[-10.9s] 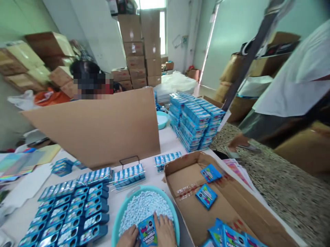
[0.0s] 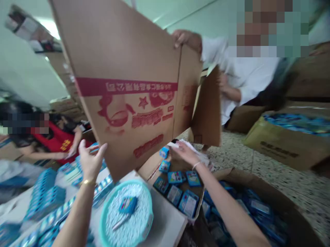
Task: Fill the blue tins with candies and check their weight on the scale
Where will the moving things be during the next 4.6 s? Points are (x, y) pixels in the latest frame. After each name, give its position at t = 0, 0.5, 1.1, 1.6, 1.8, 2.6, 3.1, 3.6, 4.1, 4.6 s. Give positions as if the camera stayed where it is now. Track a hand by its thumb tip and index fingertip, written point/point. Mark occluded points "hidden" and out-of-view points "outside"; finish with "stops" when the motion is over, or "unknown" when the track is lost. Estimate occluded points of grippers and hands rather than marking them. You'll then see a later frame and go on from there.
blue candy tin: (127, 204) (127, 204) (124, 214) (130, 203) (128, 214) (121, 217) (137, 218) (139, 211) (140, 210) (141, 201)
narrow metal scoop: (121, 222) (119, 230) hidden hidden hidden hidden hidden (128, 225) (131, 221) (120, 218)
left hand: (108, 145)/(87, 139) (119, 240)/(117, 231) (128, 234)/(127, 228) (125, 224)/(127, 218) (124, 232)/(126, 223) unknown
right hand: (173, 151)/(174, 146) (146, 226)/(145, 221) (123, 222)/(127, 204) (129, 192)/(127, 208) (128, 209)/(127, 211) (123, 237)/(119, 205) (132, 226)/(134, 208) (141, 226)/(140, 207) (143, 220)/(140, 201) (143, 208)/(141, 196)

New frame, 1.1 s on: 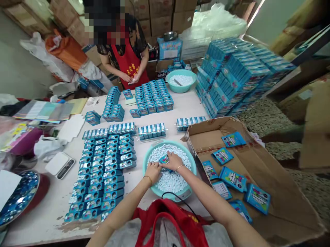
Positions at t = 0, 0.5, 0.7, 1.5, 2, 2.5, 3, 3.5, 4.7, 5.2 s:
blue candy tin: (164, 160) (179, 163) (175, 172) (168, 170) (176, 173) (185, 175) (189, 178) (192, 170) (181, 171) (179, 174)
narrow metal scoop: hidden hidden hidden hidden hidden (168, 173) (171, 173) (162, 162) (171, 166) (176, 169)
left hand: (162, 174)/(162, 169) (162, 166)/(164, 162) (160, 171)/(163, 166) unknown
right hand: (161, 165)/(167, 152) (180, 152)/(171, 161) (176, 168)/(170, 163) (164, 182)/(167, 156) (169, 175)/(173, 160) (180, 186)/(185, 170) (186, 184)/(190, 169) (189, 175)/(191, 163) (176, 176)/(183, 163) (176, 177)/(182, 165)

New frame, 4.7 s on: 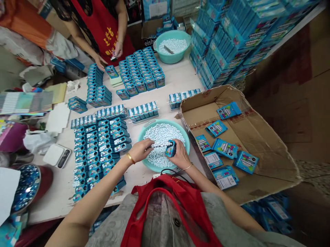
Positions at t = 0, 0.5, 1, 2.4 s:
blue candy tin: (171, 148) (169, 151) (183, 151) (175, 150)
narrow metal scoop: (160, 145) (164, 147) hidden (158, 138)
left hand: (153, 148)/(155, 145) (157, 147)/(158, 148) (161, 148)/(164, 145) (153, 143)/(157, 142)
right hand: (167, 154)/(172, 140) (166, 154)/(171, 142) (174, 157)/(185, 142) (167, 155)/(178, 141)

